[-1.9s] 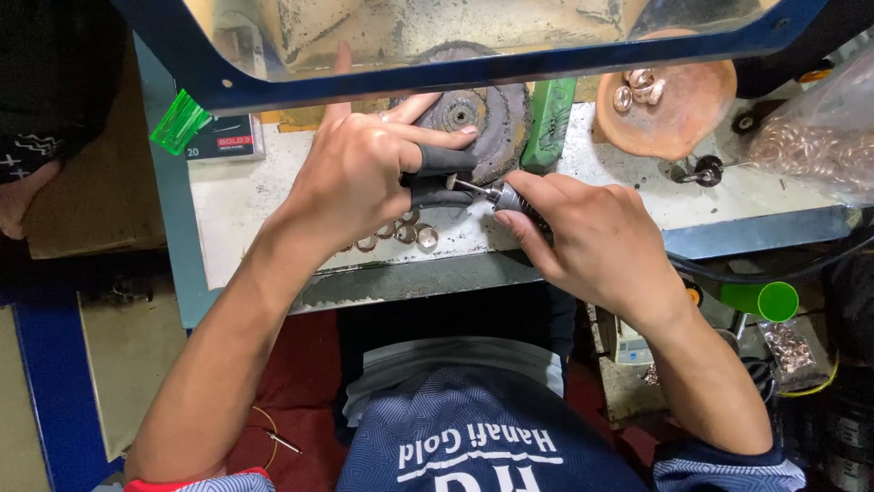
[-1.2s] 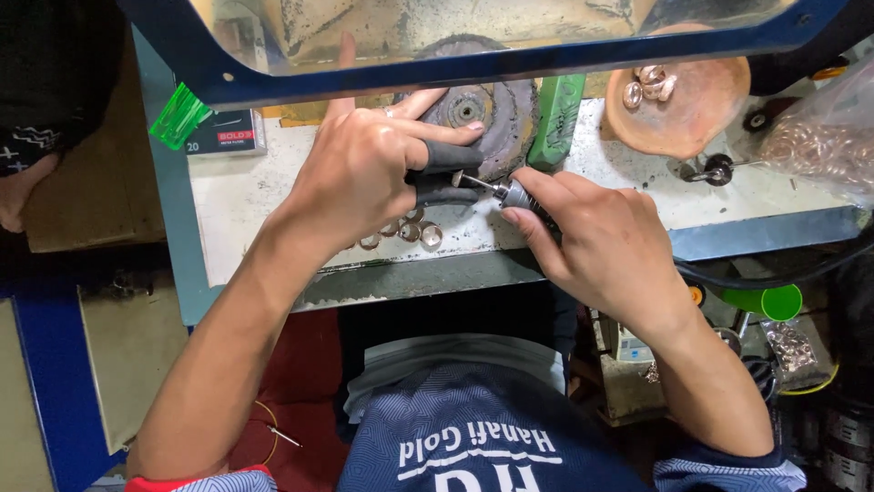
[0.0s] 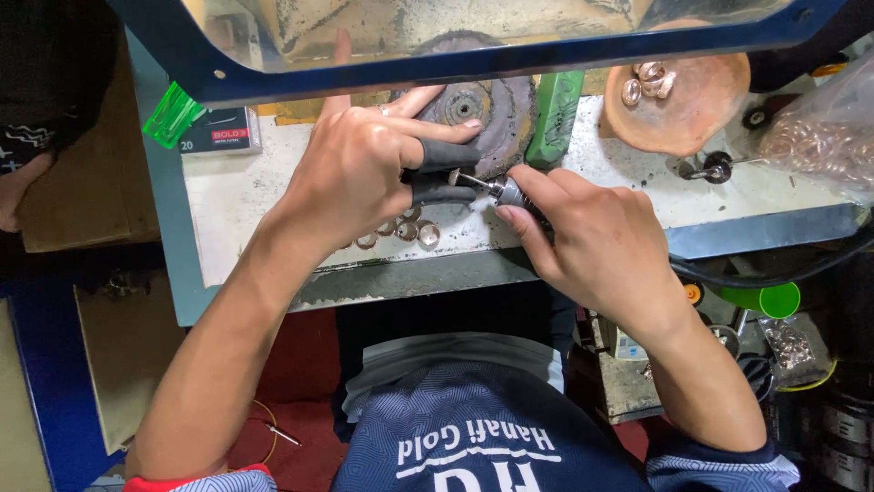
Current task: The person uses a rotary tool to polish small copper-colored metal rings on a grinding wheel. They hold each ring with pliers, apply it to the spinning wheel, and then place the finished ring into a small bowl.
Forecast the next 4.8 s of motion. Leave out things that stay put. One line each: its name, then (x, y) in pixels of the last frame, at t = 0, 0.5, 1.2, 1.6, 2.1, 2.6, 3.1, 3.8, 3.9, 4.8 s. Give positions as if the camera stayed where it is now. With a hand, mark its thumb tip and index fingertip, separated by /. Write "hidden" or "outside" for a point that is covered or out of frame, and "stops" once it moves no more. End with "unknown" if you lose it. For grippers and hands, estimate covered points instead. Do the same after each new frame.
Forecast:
rotary polishing handpiece: (518, 195) (561, 209) (694, 168) (629, 88) (611, 142) (479, 157) (497, 144) (612, 174) (610, 173) (605, 182)
left hand: (404, 176)/(474, 172) (389, 176)/(392, 216) (413, 226)/(374, 202) (344, 223)/(319, 170) (363, 253)/(332, 210) (427, 233)/(416, 177) (413, 200)/(428, 210) (394, 186)/(417, 230) (394, 184)/(414, 229) (403, 189)/(418, 225)
right hand: (506, 209)/(518, 183) (546, 223)/(556, 183) (670, 164)/(703, 138) (617, 105)/(654, 57) (621, 160)/(640, 120) (454, 180)/(492, 178) (460, 172)/(488, 164) (596, 175)/(614, 148) (598, 176)/(617, 147) (592, 184)/(610, 156)

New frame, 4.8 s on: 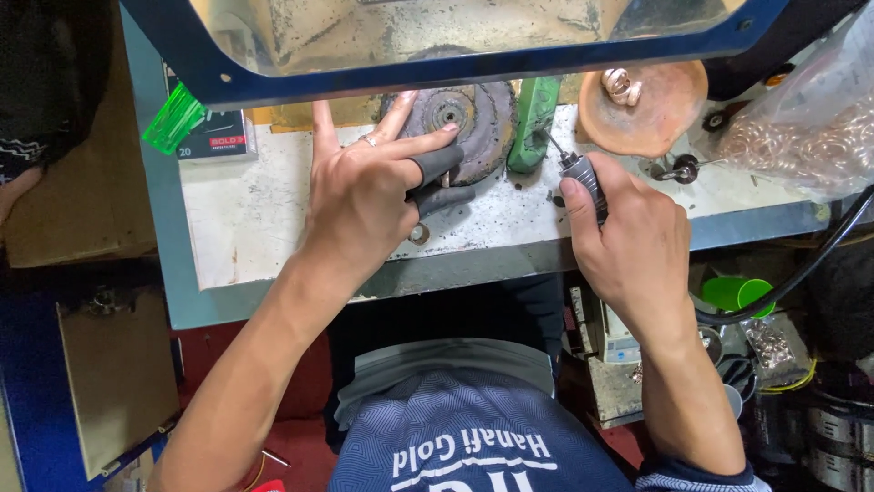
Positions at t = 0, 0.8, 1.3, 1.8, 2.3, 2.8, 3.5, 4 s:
rotary polishing handpiece: (583, 182) (500, 205) stops
left hand: (393, 191)/(408, 224) (384, 173)/(404, 214) (392, 170)/(402, 216) (389, 177)/(387, 210) stops
right hand: (570, 184)/(586, 158) (489, 218)/(511, 203) (497, 218)/(512, 198) (497, 214)/(508, 189) (492, 218)/(508, 194) (493, 213)/(506, 187) (496, 218)/(509, 190) (498, 218)/(507, 185)

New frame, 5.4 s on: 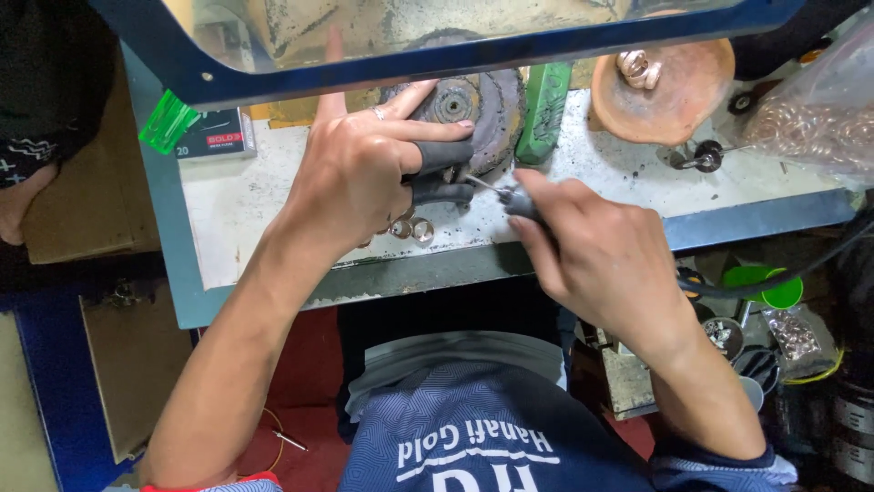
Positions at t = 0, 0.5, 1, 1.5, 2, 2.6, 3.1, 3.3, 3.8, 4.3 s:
rotary polishing handpiece: (523, 205) (679, 150) (653, 66) (598, 168) (457, 155) (582, 180) (600, 160) (595, 160) (597, 168) (588, 182)
left hand: (387, 170)/(397, 212) (355, 180)/(383, 184) (412, 252)/(388, 192) (413, 234)/(381, 190) (402, 195)/(399, 203) (391, 179)/(395, 212) (391, 175)/(397, 211) (393, 171)/(401, 206) (398, 173)/(412, 198) (382, 165)/(389, 211)
right hand: (519, 223)/(523, 177) (648, 153)/(684, 112) (626, 63)/(690, 52) (613, 147)/(613, 157) (445, 164)/(471, 131) (563, 178)/(586, 162) (587, 161)/(606, 132) (582, 159)/(602, 128) (584, 164)/(602, 135) (572, 183)/(588, 151)

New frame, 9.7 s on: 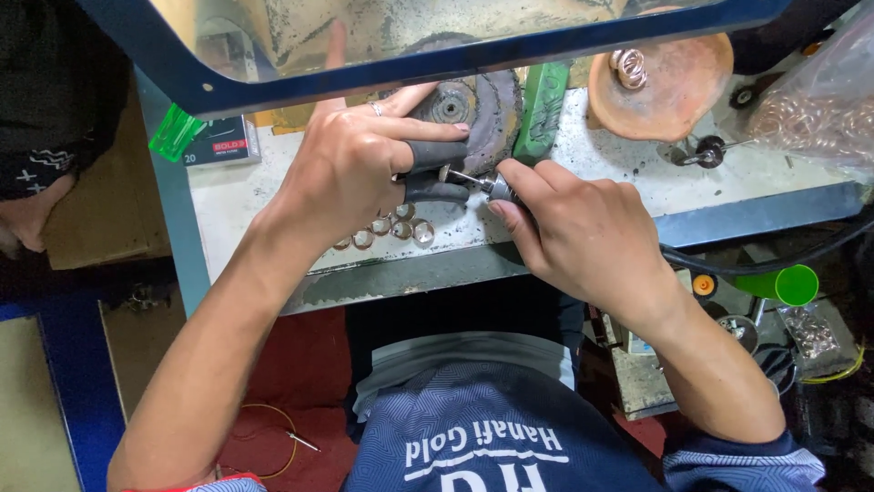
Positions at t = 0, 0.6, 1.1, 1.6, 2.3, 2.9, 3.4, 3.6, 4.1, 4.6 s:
rotary polishing handpiece: (507, 191) (505, 194) (507, 191) (505, 194) (506, 197) (506, 197) (503, 195) (504, 195) (681, 164) (633, 65)
copper-colored metal ring: (444, 174) (444, 172) (444, 172) (443, 174) (445, 175) (444, 174) (443, 173) (443, 173) (413, 187) hidden
left hand: (386, 153)/(389, 207) (391, 152)/(389, 201) (382, 159)/(376, 207) (378, 160)/(370, 208) (381, 167)/(379, 209) (377, 168)/(369, 205) (377, 167)/(372, 204) (377, 164)/(367, 204) (431, 187)/(419, 179) (376, 211)/(365, 227)
right hand: (500, 205)/(509, 177) (499, 209)/(512, 178) (499, 206)/(508, 174) (497, 208)/(516, 186) (499, 211)/(513, 183) (498, 211)/(513, 183) (495, 210)/(512, 185) (496, 210)/(509, 177) (639, 168)/(682, 130) (615, 66)/(662, 68)

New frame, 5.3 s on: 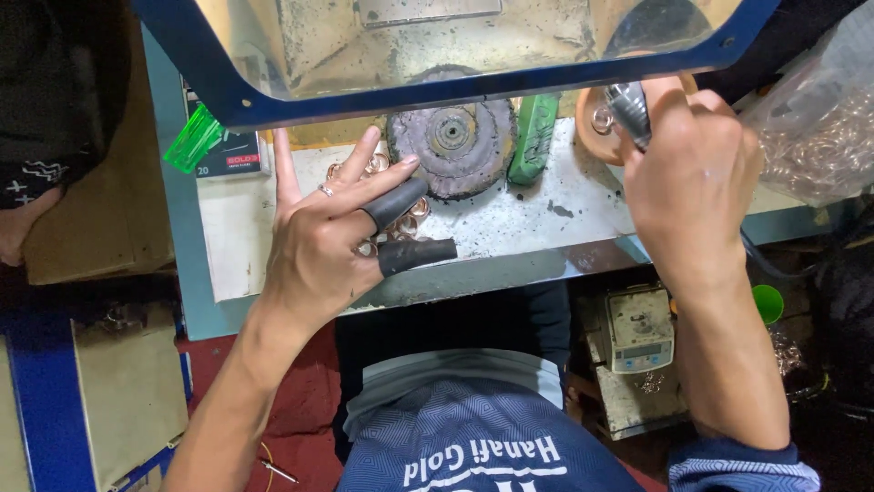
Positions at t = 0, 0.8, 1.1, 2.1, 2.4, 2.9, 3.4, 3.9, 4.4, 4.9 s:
rotary polishing handpiece: (630, 111) (476, 157) (478, 163) (610, 189) (586, 184) (586, 186) (533, 218) (505, 209) stops
left hand: (387, 235)/(395, 244) (408, 221)/(415, 209) (406, 221)/(413, 234) (392, 205)/(397, 248) (387, 206)/(401, 248) (388, 204)/(400, 248) (389, 199)/(369, 222) (386, 189)/(412, 225) (385, 190)/(412, 221) (380, 189)/(406, 230)
right hand: (624, 123)/(654, 113) (449, 189)/(454, 164) (448, 187)/(462, 160) (591, 193)/(617, 181) (573, 187)/(593, 158) (570, 187)/(592, 157) (515, 231)/(525, 196) (493, 223)/(510, 200) (496, 223)/(510, 199) (496, 220)/(501, 186)

